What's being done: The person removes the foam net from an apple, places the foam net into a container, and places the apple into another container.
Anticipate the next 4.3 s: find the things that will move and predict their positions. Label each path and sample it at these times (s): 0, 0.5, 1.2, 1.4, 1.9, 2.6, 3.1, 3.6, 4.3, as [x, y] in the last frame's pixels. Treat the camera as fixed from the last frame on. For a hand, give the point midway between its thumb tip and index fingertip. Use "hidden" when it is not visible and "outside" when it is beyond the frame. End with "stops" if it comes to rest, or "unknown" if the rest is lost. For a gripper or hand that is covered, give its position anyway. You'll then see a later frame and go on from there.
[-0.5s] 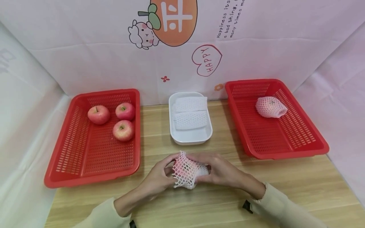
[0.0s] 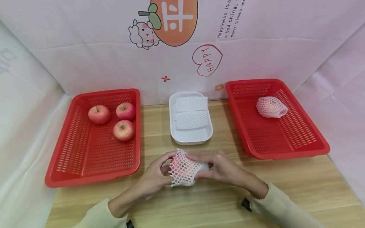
red apple: [182, 167] [178, 164] [173, 161] [170, 160] [160, 160] [129, 139] [96, 121] [89, 123] [96, 128]
white foam net: [186, 168] [183, 166] [187, 161] [193, 157] [202, 138] [193, 124] [189, 127] stops
left hand: [181, 166] [177, 162] [177, 159] [175, 158] [164, 157] [129, 132] [97, 114] [90, 114] [100, 123]
right hand: [194, 167] [194, 163] [202, 155] [205, 150] [214, 132] [205, 117] [199, 121] [197, 127] [196, 130]

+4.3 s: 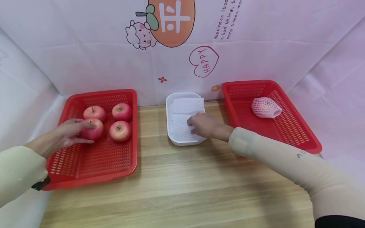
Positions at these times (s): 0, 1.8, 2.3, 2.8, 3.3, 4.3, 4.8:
red apple: [91, 129] [96, 135] stops
left hand: [96, 123] [99, 130] [95, 125] [97, 121] [104, 116] [135, 128] [151, 141]
right hand: [193, 131] [193, 126] [206, 111] [226, 95] [250, 89] [262, 100] [263, 104]

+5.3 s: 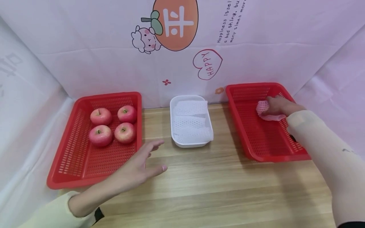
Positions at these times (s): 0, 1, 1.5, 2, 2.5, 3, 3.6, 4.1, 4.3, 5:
red apple: [269, 110] [266, 109] [262, 104] [251, 104] [235, 115] [217, 141] [197, 163] [191, 169] stops
white foam net: [270, 111] [267, 111] [262, 106] [250, 104] [235, 115] [217, 142] [196, 164] [190, 170] [190, 170] [195, 168]
left hand: [169, 153] [176, 164] [179, 170] [178, 171] [178, 171] [179, 169] [180, 165] [180, 165] [181, 166] [180, 168]
right hand: [264, 109] [264, 107] [260, 104] [249, 105] [233, 118] [214, 146] [196, 167] [191, 173] [190, 173] [199, 167]

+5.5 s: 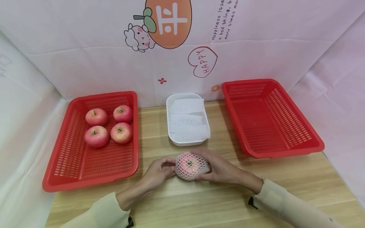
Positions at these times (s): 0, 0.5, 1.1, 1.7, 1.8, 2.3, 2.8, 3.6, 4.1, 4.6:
red apple: [189, 166] [190, 166] [190, 166] [188, 166] [188, 166] [184, 166] [181, 165] [180, 166] [172, 168] [163, 173]
white foam net: [191, 166] [192, 166] [194, 166] [194, 166] [194, 166] [190, 167] [187, 166] [190, 166] [198, 163] [204, 140]
left hand: [180, 167] [182, 164] [187, 165] [189, 164] [188, 164] [185, 164] [183, 163] [183, 164] [181, 166] [170, 171]
right hand: [197, 165] [197, 165] [196, 166] [196, 165] [195, 166] [194, 165] [195, 164] [201, 164] [211, 159] [219, 136]

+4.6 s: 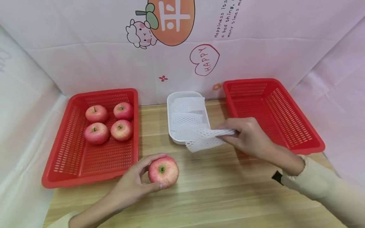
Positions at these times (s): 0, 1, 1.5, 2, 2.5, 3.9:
red apple: [164, 172] [122, 149] [110, 148] [108, 149] [111, 150] [114, 153]
white foam net: [205, 139] [189, 108] [187, 109] [184, 110] [184, 112] [184, 115]
left hand: [170, 170] [124, 144] [116, 141] [114, 142] [119, 145] [123, 149]
right hand: [220, 135] [199, 101] [193, 102] [189, 103] [190, 110] [187, 117]

